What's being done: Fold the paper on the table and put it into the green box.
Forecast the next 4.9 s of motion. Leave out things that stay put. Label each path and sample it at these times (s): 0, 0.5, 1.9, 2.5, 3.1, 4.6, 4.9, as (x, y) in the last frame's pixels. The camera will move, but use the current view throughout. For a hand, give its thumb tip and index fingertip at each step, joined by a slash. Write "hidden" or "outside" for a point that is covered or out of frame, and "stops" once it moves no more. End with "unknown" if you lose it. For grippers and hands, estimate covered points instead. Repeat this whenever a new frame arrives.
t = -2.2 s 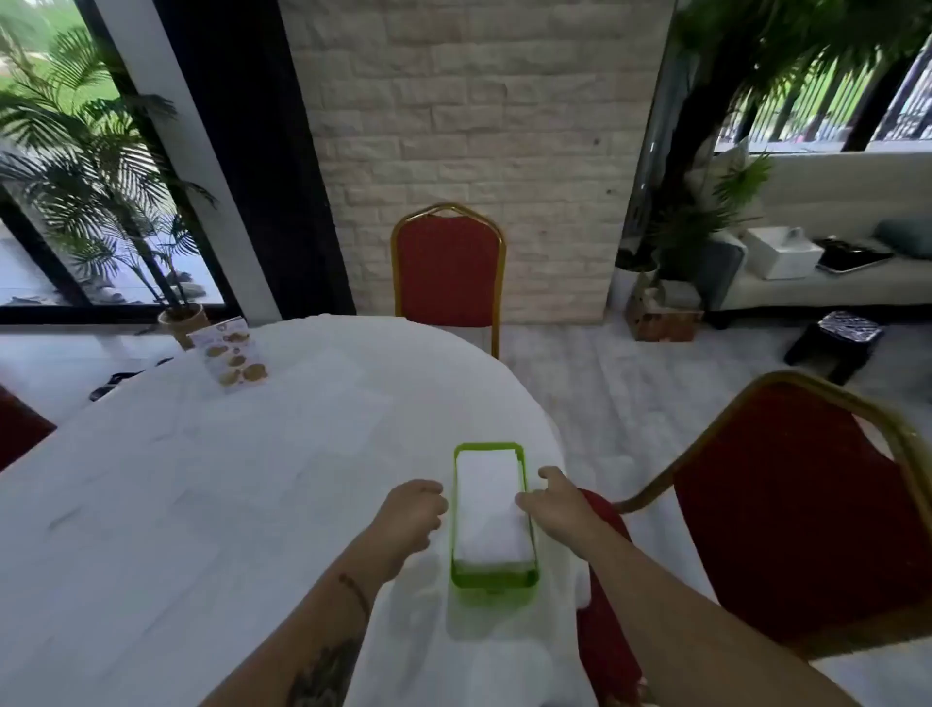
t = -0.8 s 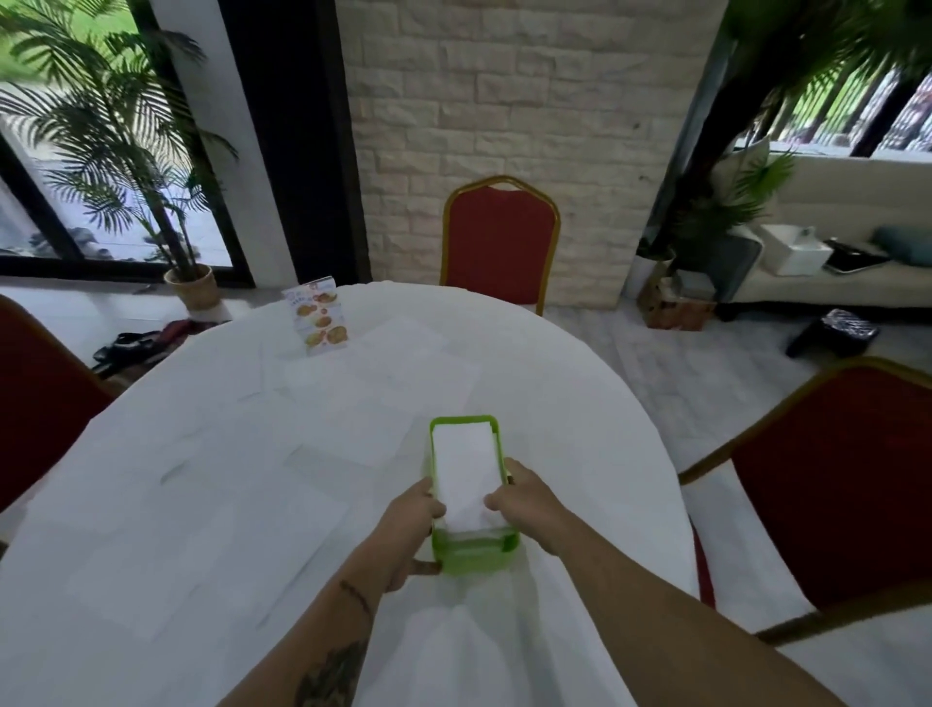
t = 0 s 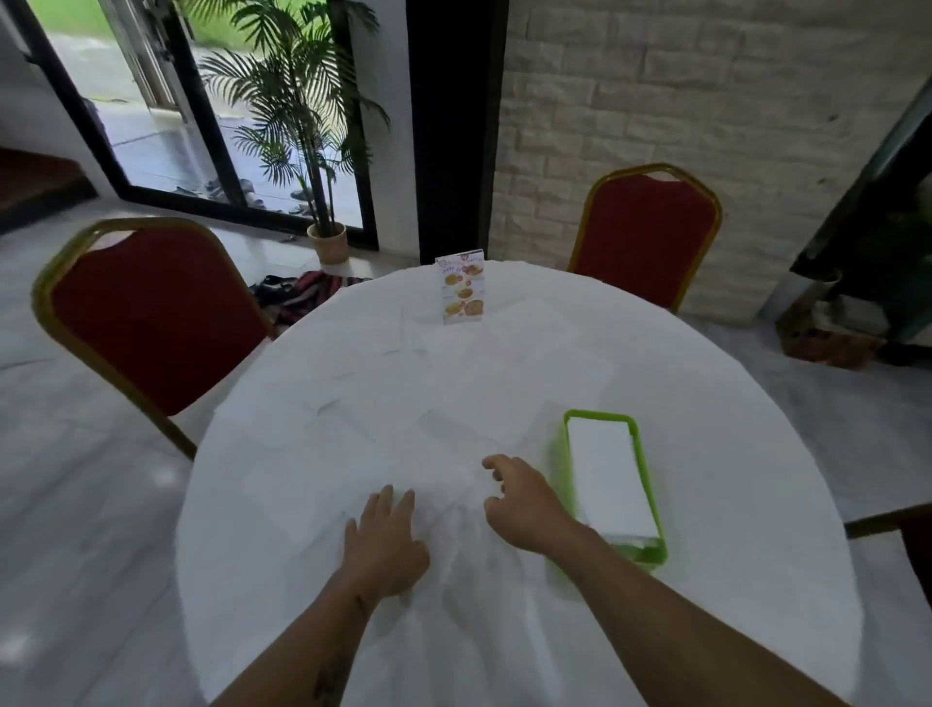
white paper napkin: (390, 503) (430, 531) (393, 579) (412, 575) (605, 474) stops
white paper napkin: (303, 469) (303, 469) (303, 469) (303, 469) (303, 469) (328, 480) (412, 514)
left hand: (420, 540)/(408, 488) (391, 615)/(423, 557) (343, 621)/(375, 561) (362, 598)/(383, 547) (534, 523)/(539, 472) (331, 567)/(336, 508) (365, 596)/(399, 541)
right hand: (491, 501)/(487, 463) (466, 571)/(484, 552) (438, 604)/(453, 560) (434, 558)/(425, 566) (650, 495)/(643, 494) (429, 553)/(440, 514) (469, 584)/(493, 547)

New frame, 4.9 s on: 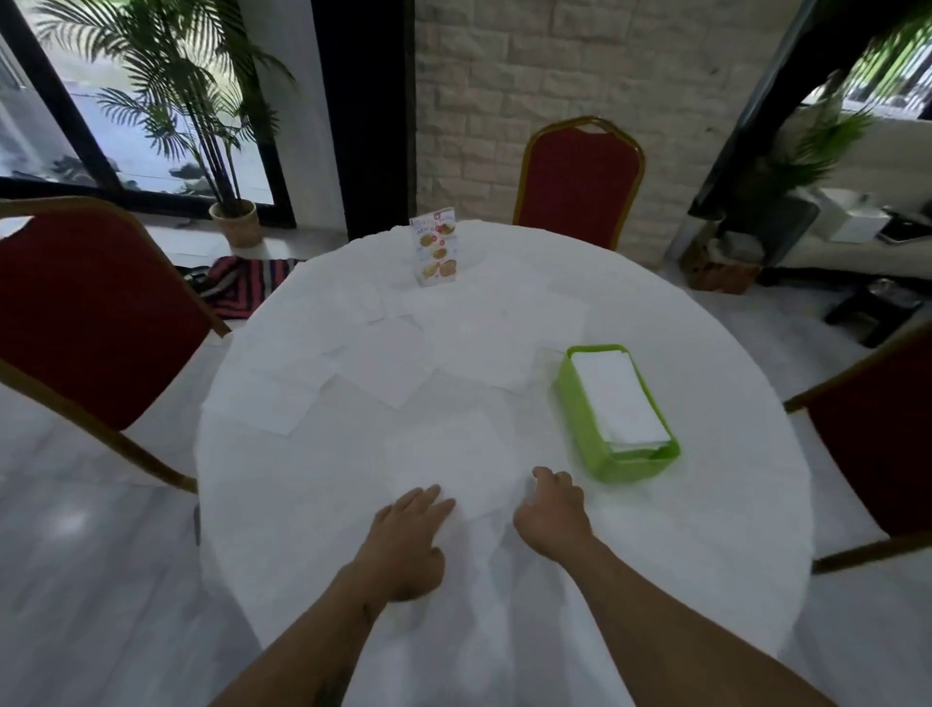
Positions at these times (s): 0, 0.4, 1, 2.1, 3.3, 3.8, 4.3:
white paper napkin: (454, 464) (474, 475) (468, 484) (441, 492) (590, 395) (618, 393) (617, 394)
left hand: (436, 543)/(451, 489) (460, 545)/(475, 496) (404, 548)/(421, 500) (389, 558)/(401, 494) (562, 456)/(548, 410) (626, 450)/(615, 410) (620, 447)/(625, 417)
right hand: (528, 510)/(535, 476) (504, 505)/(532, 482) (519, 510)/(532, 484) (495, 516)/(492, 492) (626, 402)/(624, 403) (674, 423)/(657, 421) (663, 425)/(652, 416)

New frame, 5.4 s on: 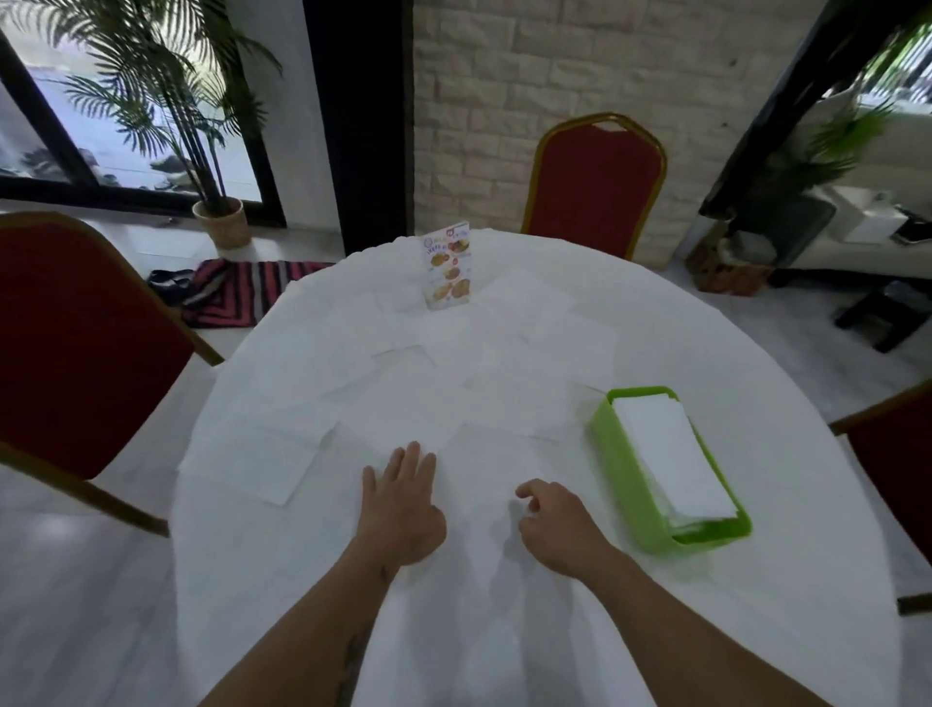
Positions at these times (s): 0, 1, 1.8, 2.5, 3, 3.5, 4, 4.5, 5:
white paper napkin: (396, 423) (485, 520) (466, 539) (544, 486) (672, 454) (668, 453) (663, 449) (675, 457) (675, 457)
left hand: (433, 504)/(429, 450) (459, 623)/(487, 567) (424, 610)/(458, 561) (489, 542)/(515, 495) (651, 526)/(665, 481) (686, 519)/(687, 472) (661, 511)/(671, 478) (408, 503)/(420, 466) (301, 502)/(289, 456)
right hand: (527, 519)/(518, 493) (539, 568)/(531, 541) (506, 571)/(508, 574) (582, 492)/(584, 507) (750, 491)/(735, 492) (738, 478)/(726, 453) (706, 482)/(685, 461) (514, 480)/(498, 442) (425, 502)/(417, 466)

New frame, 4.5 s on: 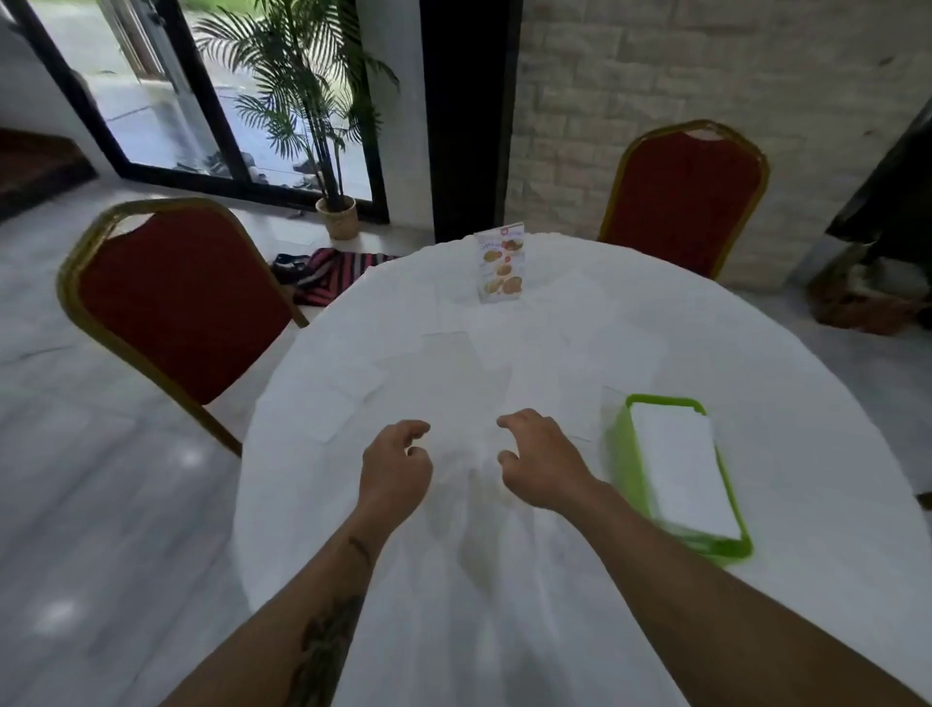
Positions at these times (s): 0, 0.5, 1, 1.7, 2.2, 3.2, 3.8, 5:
white paper napkin: (317, 398) (317, 396) (413, 434) (507, 497) (479, 497) (484, 491) (673, 461) (683, 466)
left hand: (411, 452)/(427, 426) (335, 441)/(334, 405) (410, 513)/(424, 468) (478, 559)/(508, 535) (419, 541)/(449, 504) (425, 527)/(449, 485) (595, 498)/(612, 451) (534, 451)/(540, 413)
right hand: (504, 451)/(500, 418) (429, 458)/(431, 429) (500, 513)/(513, 472) (540, 535)/(572, 512) (522, 543)/(506, 539) (511, 508)/(513, 510) (726, 497)/(716, 496) (595, 453)/(586, 421)

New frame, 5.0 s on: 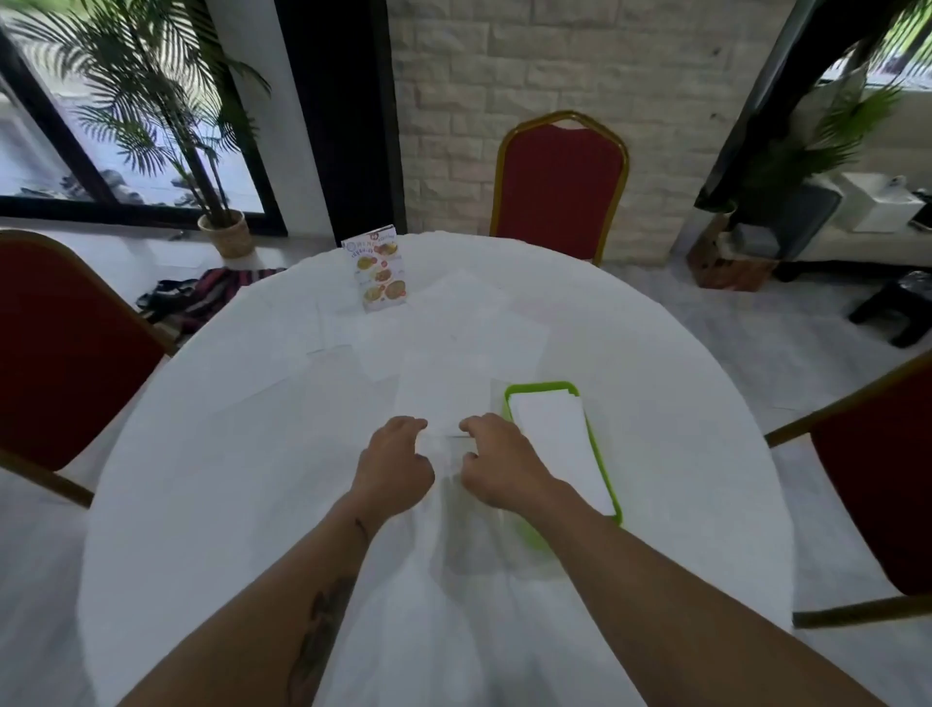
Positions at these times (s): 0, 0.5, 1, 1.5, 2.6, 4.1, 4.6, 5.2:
white paper napkin: (444, 396) (441, 415) (407, 485) (396, 531) (369, 522) (549, 447) (544, 447) (551, 451)
left hand: (416, 461)/(422, 420) (414, 457)/(419, 417) (331, 535)/(371, 494) (309, 564)/(352, 525) (267, 565)/(302, 531) (484, 498)/(506, 461) (533, 507)/(534, 460) (522, 502)/(540, 480)
right hand: (470, 454)/(464, 421) (447, 493)/(457, 449) (445, 492)/(452, 450) (420, 517)/(409, 515) (390, 584)/(384, 556) (595, 472)/(580, 468) (589, 471)/(591, 436) (578, 449)/(572, 419)

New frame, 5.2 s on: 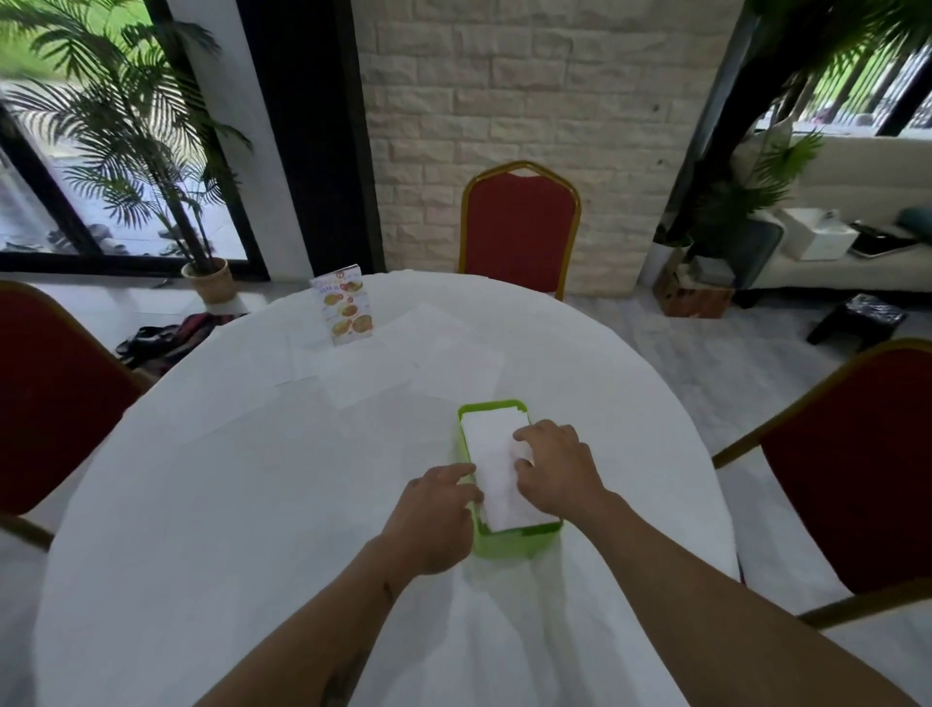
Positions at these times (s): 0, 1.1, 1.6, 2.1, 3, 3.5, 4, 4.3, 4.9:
white paper napkin: (462, 372) (465, 377) (455, 390) (445, 391) (499, 453) (508, 465) (497, 460) (497, 461) (512, 473)
left hand: (466, 509)/(486, 489) (438, 410)/(442, 385) (419, 411)/(413, 381) (421, 421)/(422, 387) (422, 453)/(424, 414) (462, 492)/(472, 446) (473, 499)/(483, 452) (472, 504)/(486, 462) (370, 408)/(379, 385)
right hand: (520, 458)/(516, 432) (490, 364)/(487, 363) (471, 377)/(468, 365) (460, 384)/(459, 387) (523, 440)/(497, 421) (535, 469)/(520, 440) (517, 476)/(508, 455) (512, 479)/(501, 454) (443, 374)/(436, 358)

